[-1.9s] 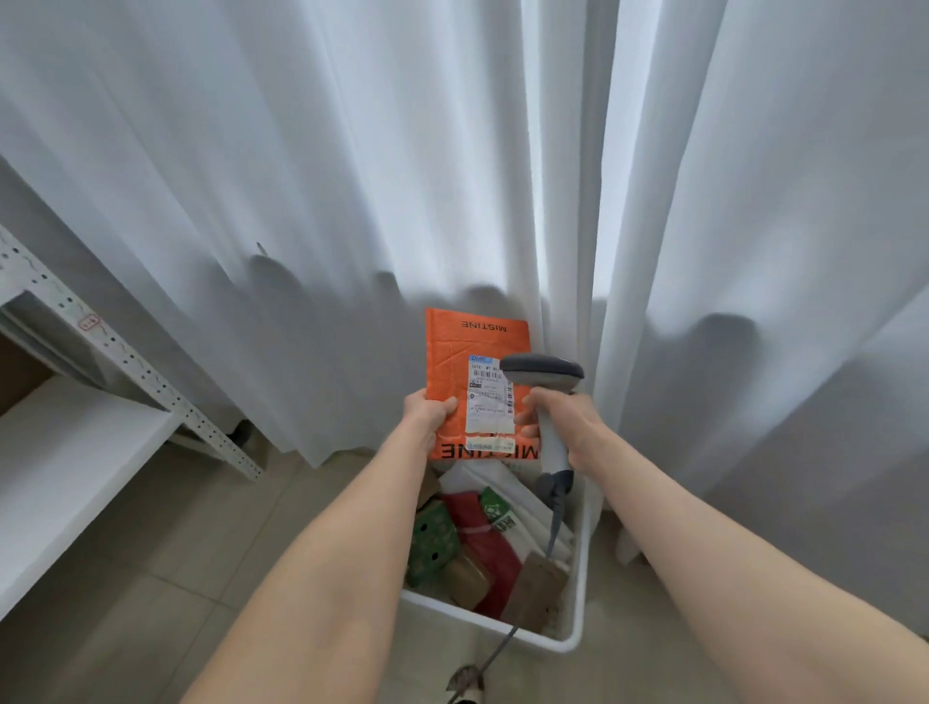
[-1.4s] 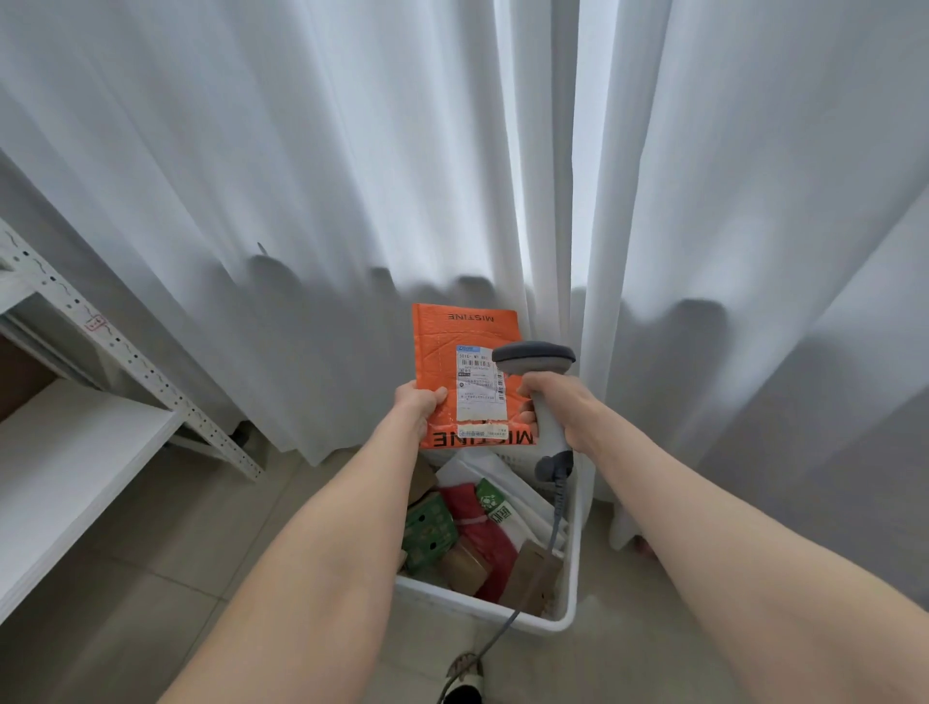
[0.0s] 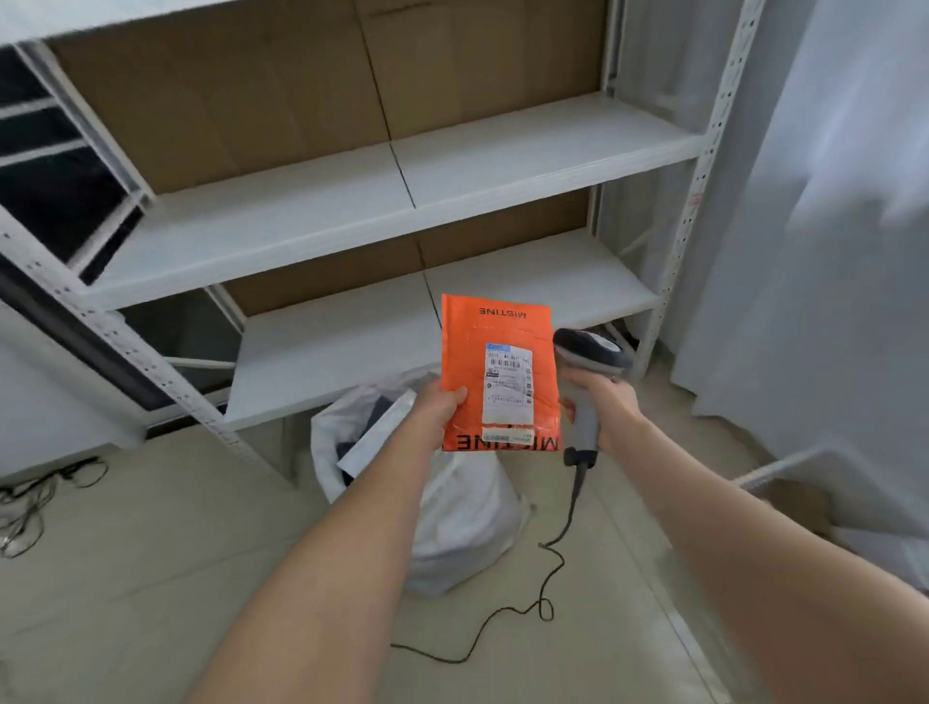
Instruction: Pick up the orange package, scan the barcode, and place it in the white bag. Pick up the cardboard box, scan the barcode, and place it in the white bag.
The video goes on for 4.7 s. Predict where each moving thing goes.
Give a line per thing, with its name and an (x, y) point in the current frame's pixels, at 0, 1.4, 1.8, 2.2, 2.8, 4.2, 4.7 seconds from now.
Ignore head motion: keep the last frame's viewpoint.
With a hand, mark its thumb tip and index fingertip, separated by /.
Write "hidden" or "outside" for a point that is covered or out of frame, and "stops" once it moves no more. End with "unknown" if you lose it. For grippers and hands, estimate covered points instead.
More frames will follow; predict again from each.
orange padded mailer: (499, 373) (420, 467) (420, 467) hidden hidden hidden hidden
gray corded barcode scanner: (588, 385) (452, 402) (493, 372) (689, 423) outside (849, 508) outside
small brown cardboard box: (798, 505) (798, 505) (798, 505) (798, 505) (798, 505) (778, 509) (843, 511)
left hand: (466, 390)/(469, 381) (395, 433)/(393, 423) (458, 359)/(462, 346) (643, 371)/(648, 352) outside/(924, 479) (810, 472)/(777, 479) (874, 472)/(860, 479)
right hand: (561, 378)/(571, 376) (436, 391)/(443, 399) (479, 359)/(483, 364) (673, 398)/(674, 409) outside (845, 487)/(830, 494) (922, 490)/(909, 508)

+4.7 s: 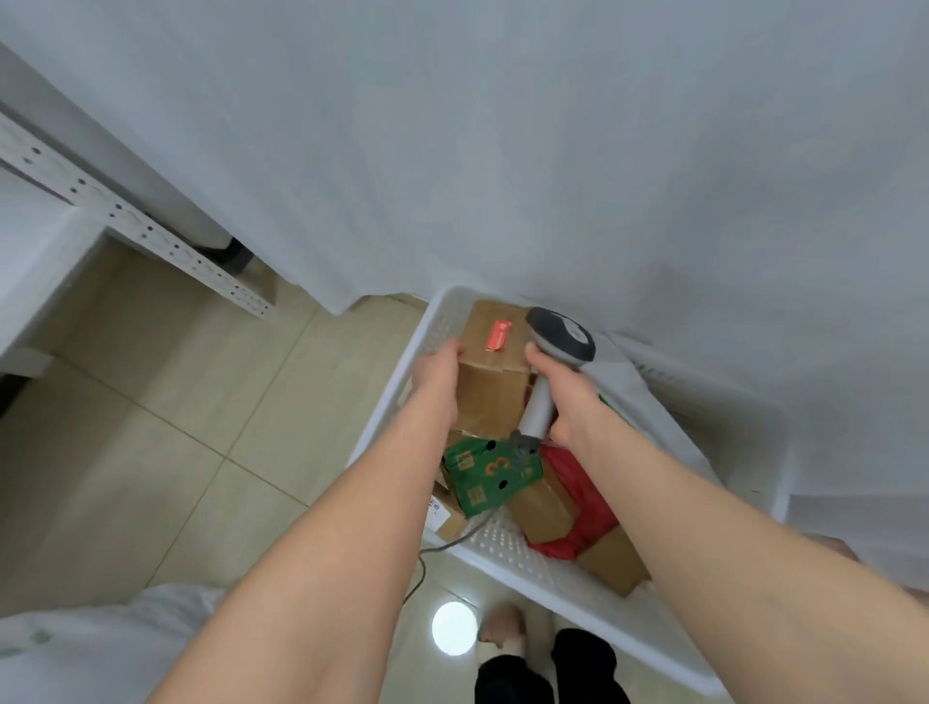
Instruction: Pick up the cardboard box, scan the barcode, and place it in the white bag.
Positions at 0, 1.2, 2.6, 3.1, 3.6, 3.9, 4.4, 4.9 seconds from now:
small brown cardboard box: (493, 369) outside hidden (454, 111) (485, 133) hidden hidden hidden

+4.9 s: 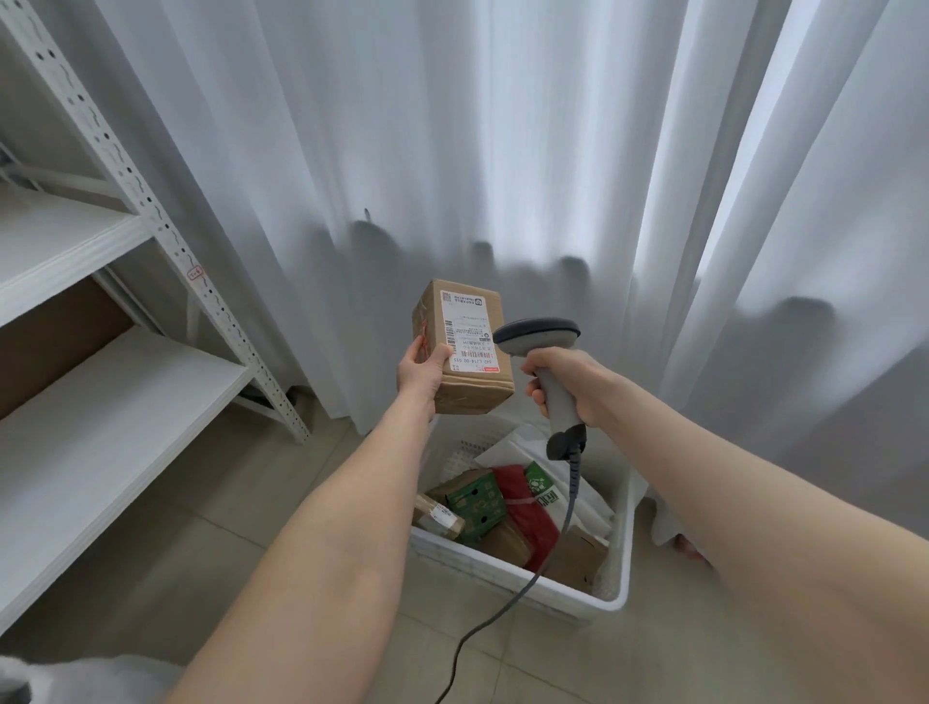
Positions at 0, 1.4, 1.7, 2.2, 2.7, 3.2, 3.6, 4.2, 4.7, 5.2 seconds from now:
gray corded barcode scanner: (550, 375) outside outside outside outside outside outside outside (415, 606) (506, 502)
small brown cardboard box: (463, 347) outside outside outside outside outside outside hidden hidden hidden
left hand: (448, 348)/(423, 339) outside outside outside outside outside outside outside (330, 540)/(330, 510) (425, 471)/(429, 454)
right hand: (523, 372)/(526, 372) outside outside outside outside outside outside outside (380, 598)/(389, 609) (484, 490)/(487, 491)

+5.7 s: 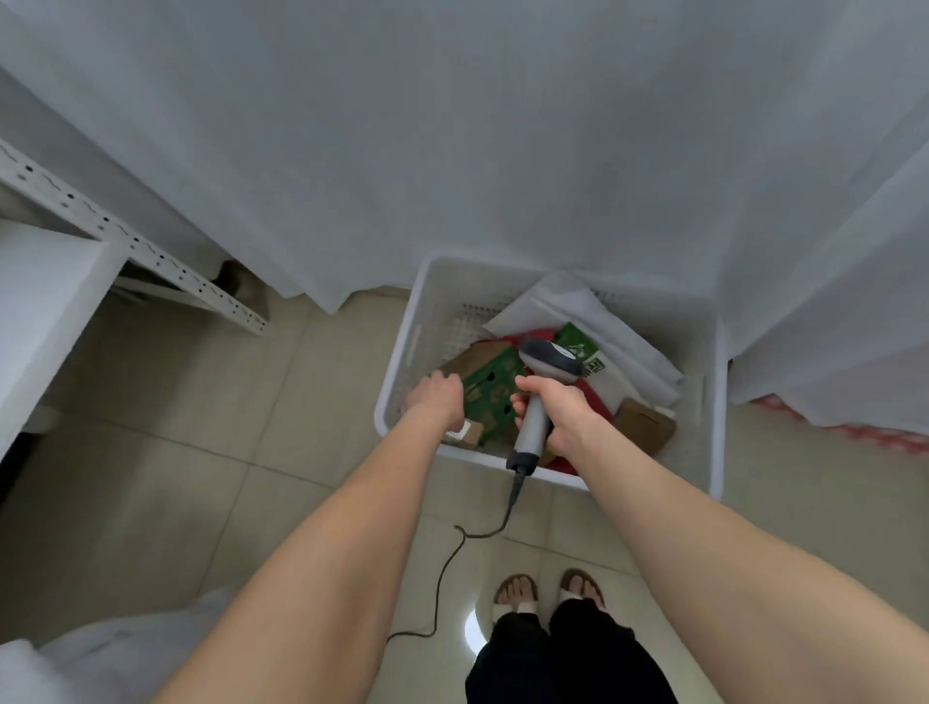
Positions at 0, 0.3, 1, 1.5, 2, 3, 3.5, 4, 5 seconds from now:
gray corded barcode scanner: (540, 396) (536, 398) (586, 333) (811, 4) outside hidden hidden hidden hidden
flat brown cardboard box: (463, 431) (453, 428) (473, 320) (533, 175) (785, 117) (690, 54) (678, 81) (650, 86) outside
left hand: (452, 419)/(448, 386) (437, 423)/(444, 401) (449, 287)/(431, 273) outside unknown
right hand: (512, 386)/(517, 389) (514, 389)/(517, 393) (552, 321)/(556, 324) (717, 16)/outside outside unknown

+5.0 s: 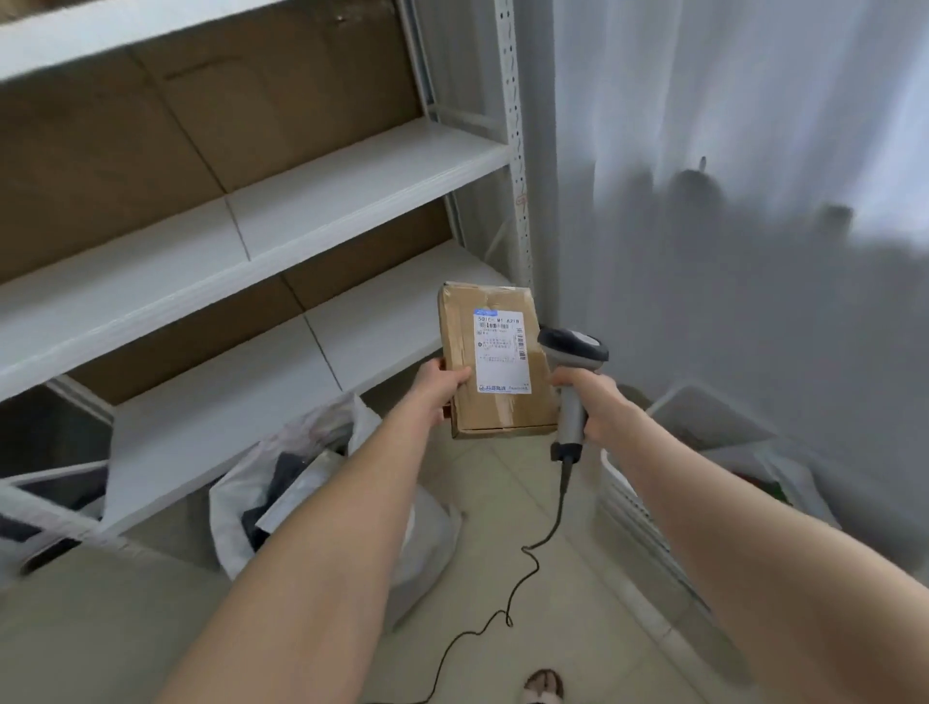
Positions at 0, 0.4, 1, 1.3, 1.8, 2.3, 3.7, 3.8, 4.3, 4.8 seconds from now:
gray corded barcode scanner: (572, 385) (386, 427) (265, 445) (278, 446) (305, 467) (293, 462) (819, 586) (834, 561) (846, 465) (781, 454)
flat brown cardboard box: (496, 360) (319, 417) (219, 467) (256, 469) (306, 482) (314, 469) (314, 469) (314, 469) hidden hidden
left hand: (472, 368)/(463, 364) (301, 445)/(289, 426) (194, 479)/(192, 469) (230, 469)/(227, 468) (272, 504)/(277, 491) (254, 472)/(265, 469) (703, 473)/(704, 457) (723, 460)/(723, 445) (763, 407)/(756, 400) (723, 425)/(714, 424)
right hand: (541, 380)/(559, 378) (351, 434)/(375, 423) (242, 447)/(256, 448) (261, 447)/(272, 445) (292, 466)/(300, 467) (278, 460)/(284, 460) (799, 538)/(785, 546) (815, 516)/(801, 528) (830, 437)/(819, 450) (767, 439)/(764, 447)

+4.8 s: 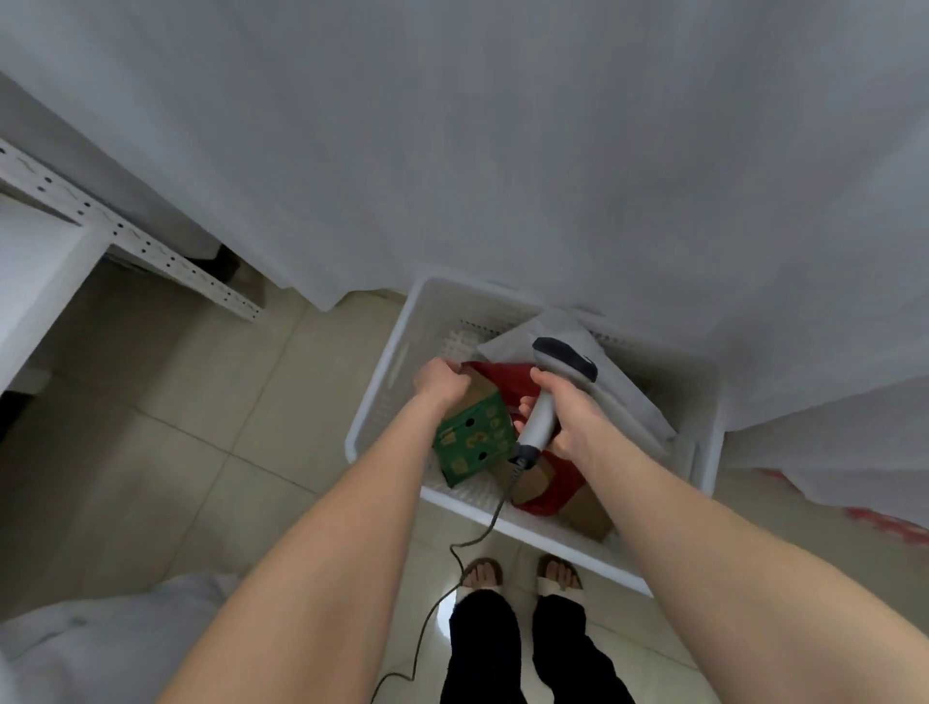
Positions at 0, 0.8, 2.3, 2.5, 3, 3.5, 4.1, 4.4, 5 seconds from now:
gray corded barcode scanner: (549, 393) (517, 400) (576, 421) (570, 408) (557, 405) (610, 374) (913, 424) outside outside
green and brown printed carton: (472, 428) (465, 410) (509, 412) (508, 402) (476, 411) (494, 341) (568, 382) (616, 388) (556, 361)
left hand: (465, 377)/(456, 371) (444, 415)/(438, 420) (505, 422)/(477, 392) (514, 424)/(476, 356) (456, 377)/(453, 368) (446, 320)/(433, 322) (401, 328)/(420, 226) (329, 285)/(428, 108) unknown
right hand: (525, 376)/(526, 391) (492, 387)/(503, 396) (555, 410)/(553, 416) (554, 392)/(553, 400) (539, 388)/(539, 399) (584, 345)/(590, 355) outside/(828, 366) outside outside

